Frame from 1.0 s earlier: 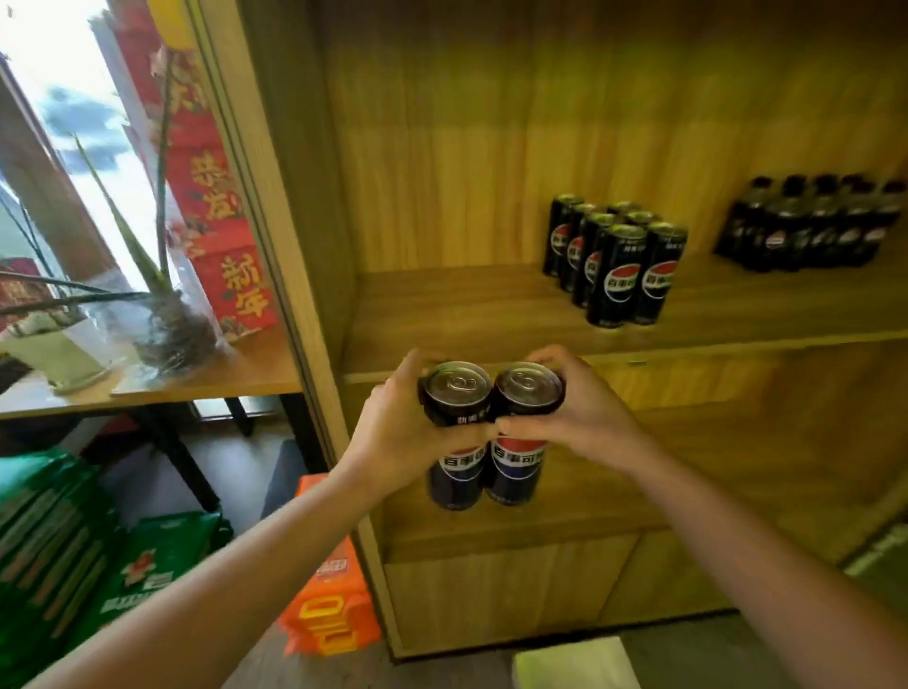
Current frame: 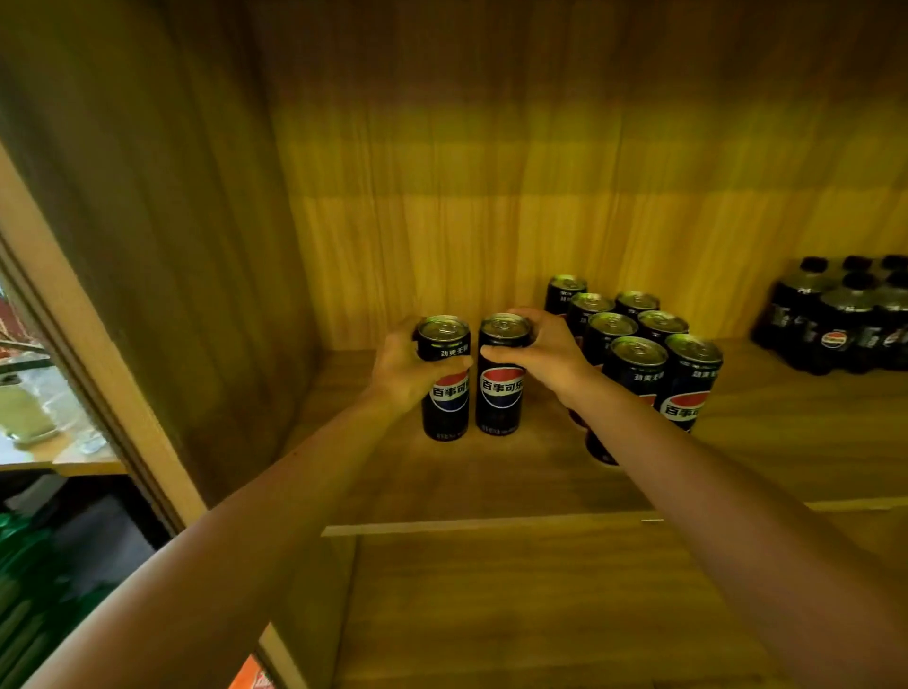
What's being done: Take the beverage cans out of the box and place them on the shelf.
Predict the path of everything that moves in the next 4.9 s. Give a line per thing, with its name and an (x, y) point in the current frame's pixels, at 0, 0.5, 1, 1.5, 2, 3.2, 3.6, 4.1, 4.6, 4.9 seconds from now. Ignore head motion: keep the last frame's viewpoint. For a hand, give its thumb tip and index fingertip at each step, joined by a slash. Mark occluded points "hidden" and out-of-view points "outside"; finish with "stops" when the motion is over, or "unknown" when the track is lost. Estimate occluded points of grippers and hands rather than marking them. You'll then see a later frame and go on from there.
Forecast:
black Pepsi can: (445, 378) (455, 370) (456, 371) (458, 349) stops
black Pepsi can: (501, 375) (502, 371) (504, 370) (506, 345) stops
left hand: (470, 363)/(444, 325) (477, 356)/(454, 322) (481, 357)/(434, 309) (426, 499)/(383, 396) outside/(344, 601) outside outside outside outside/(367, 647) (444, 602)/(401, 507)
right hand: (481, 355)/(500, 317) (484, 348)/(497, 313) (484, 343)/(524, 290) (437, 470)/(461, 385) outside/(407, 600) outside outside outside outside/(459, 634) (454, 618)/(478, 489)

